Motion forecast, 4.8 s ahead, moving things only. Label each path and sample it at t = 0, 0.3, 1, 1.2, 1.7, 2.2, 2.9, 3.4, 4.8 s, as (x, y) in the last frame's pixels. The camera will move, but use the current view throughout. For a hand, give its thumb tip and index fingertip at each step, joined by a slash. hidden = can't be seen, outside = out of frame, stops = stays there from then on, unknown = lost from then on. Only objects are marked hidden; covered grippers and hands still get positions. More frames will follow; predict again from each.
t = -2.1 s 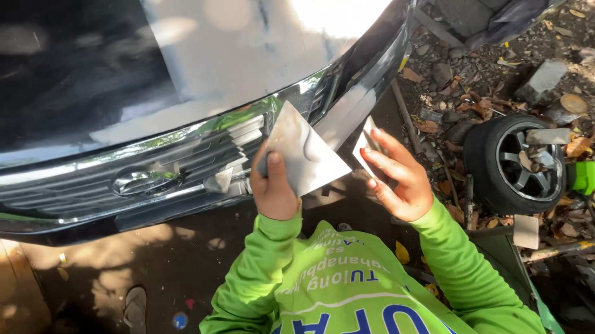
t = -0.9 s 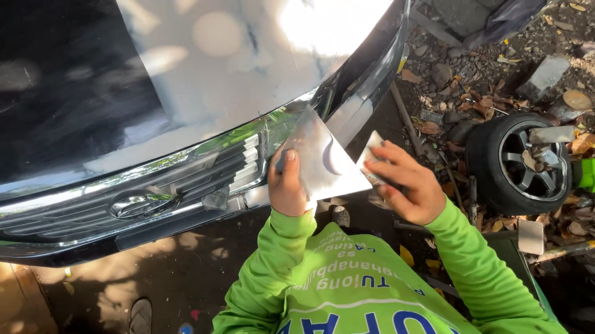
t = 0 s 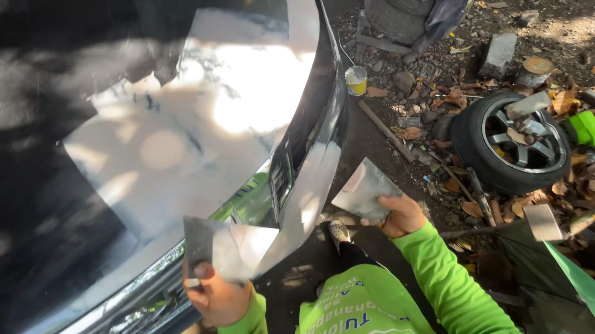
large metal putty spreader: (226, 250) (213, 217) (293, 134) (292, 138) (291, 137) (294, 135) (294, 137) (292, 138) (304, 7)
small metal putty spreader: (366, 192) (377, 119) outside outside outside outside outside outside (347, 32)
left hand: (203, 272)/(201, 249) (186, 224)/(189, 204) (266, 129)/(266, 125) (265, 132)/(262, 133) (265, 134)/(262, 135) (270, 133)/(269, 133) (270, 133)/(271, 133) (269, 135)/(269, 134) (303, 21)/(299, 9)
right hand: (385, 199)/(368, 181) (393, 124)/(379, 107) outside outside outside outside outside outside (370, 54)/(339, 24)

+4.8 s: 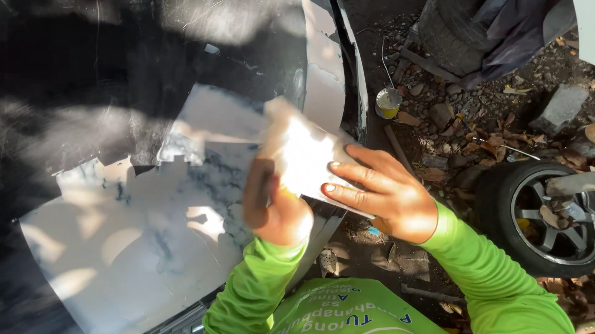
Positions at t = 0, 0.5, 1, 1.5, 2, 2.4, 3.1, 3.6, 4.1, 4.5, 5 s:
large metal putty spreader: (290, 148) (177, 265) (180, 258) (189, 255) (193, 257) (199, 254) (199, 258) (198, 258) (195, 262) (183, 279) (166, 303)
small metal putty spreader: (342, 181) (334, 10) (336, 32) (345, 63) (330, 37) (318, 16) (338, 10) (328, 14) (323, 19) (321, 31) (317, 48)
left hand: (285, 169)/(283, 147) (149, 295)/(131, 257) (151, 285)/(148, 250) (157, 275)/(168, 244) (158, 276)/(171, 247) (165, 271)/(179, 243) (168, 276)/(182, 249) (166, 275)/(179, 248) (158, 283)/(175, 249) (143, 303)/(162, 265) (122, 331)/(147, 285)
right hand: (368, 206)/(330, 182) (340, 19)/outside (342, 44)/(330, 13) (355, 73)/(344, 45) (350, 11)/(352, 9) (336, 24)/(321, 11) (345, 10)/(344, 5) (333, 10)/(335, 6) (336, 24)/(320, 6) (332, 41)/(314, 19) (328, 56)/(313, 36)

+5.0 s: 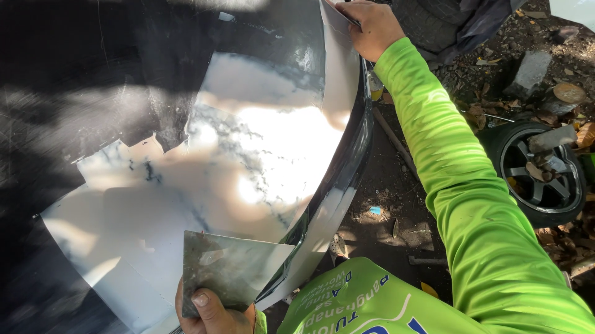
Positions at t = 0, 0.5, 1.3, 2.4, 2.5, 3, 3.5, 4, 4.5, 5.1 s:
large metal putty spreader: (231, 268) (223, 274) (363, 167) (264, 178) (259, 189) (249, 200) (246, 202) (244, 204) (242, 211) (241, 211)
small metal putty spreader: (341, 16) (341, 27) (424, 182) outside outside outside outside outside outside outside
left hand: (199, 292)/(205, 256) (189, 301)/(191, 268) (340, 164)/(349, 147) (254, 200)/(232, 186) (249, 207)/(232, 191) (232, 216)/(215, 203) (226, 218)/(215, 202) (225, 223)/(219, 205) (218, 227)/(210, 206) (220, 222)/(211, 205)
right hand: (352, 24)/(337, 4) (353, 36)/(338, 17) (437, 200)/(432, 181) outside outside outside outside outside outside outside

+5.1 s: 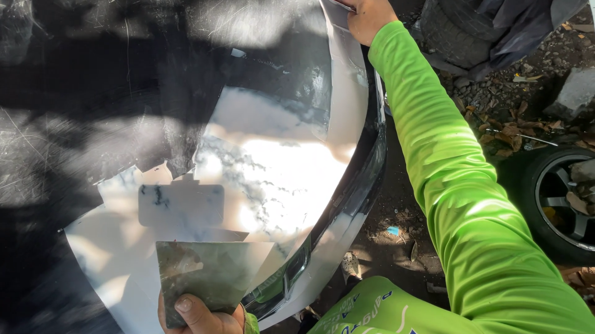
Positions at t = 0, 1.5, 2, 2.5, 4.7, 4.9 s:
small metal putty spreader: (342, 6) hidden hidden (346, 19) (348, 44) (351, 49)

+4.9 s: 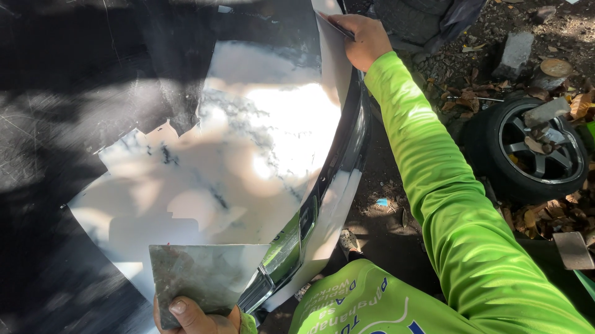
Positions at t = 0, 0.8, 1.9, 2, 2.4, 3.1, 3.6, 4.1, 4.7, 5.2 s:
large metal putty spreader: hidden (206, 274) (208, 272) (208, 273) (207, 277) (202, 294) (198, 297) (194, 296) (193, 300) (197, 305)
small metal putty spreader: (336, 27) (345, 36) (351, 46) (351, 48) (352, 56) (352, 72) (349, 79) (348, 82) (351, 92) (355, 103)
right hand: (345, 37)/(330, 16) (353, 46)/(337, 23) (361, 60)/(343, 30) (357, 59)/(343, 32) (369, 74)/(347, 42) (369, 90)/(350, 61) (366, 98)/(348, 70) (364, 103)/(345, 74) (365, 111)/(349, 84) (368, 123)/(354, 96)

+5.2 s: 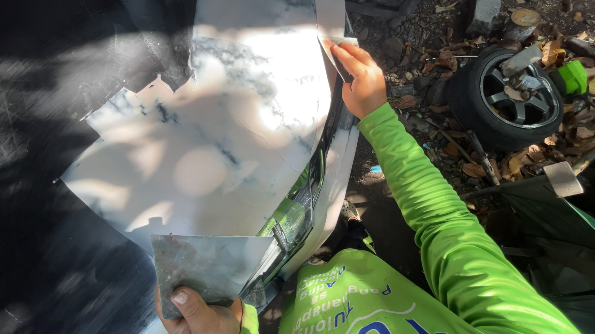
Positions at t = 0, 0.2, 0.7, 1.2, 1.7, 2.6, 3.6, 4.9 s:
large metal putty spreader: (206, 267) (207, 270) (206, 273) (204, 274) (205, 277) (206, 282) (207, 284) (208, 288)
small metal putty spreader: (338, 56) (339, 59) (338, 63) (338, 70) (339, 79) (343, 95) (345, 112) (340, 129)
left hand: (175, 290)/(174, 259) (178, 289)/(186, 257) (173, 296)/(175, 261) (171, 296)/(174, 261) (171, 295)/(181, 267) (175, 301)/(177, 271) (175, 303)/(176, 275) (178, 307)/(179, 279)
right hand: (353, 76)/(336, 47) (353, 80)/(336, 50) (351, 84)/(335, 55) (348, 90)/(334, 62) (349, 100)/(335, 72) (351, 114)/(339, 91) (351, 133)/(341, 110) (348, 155)/(336, 131)

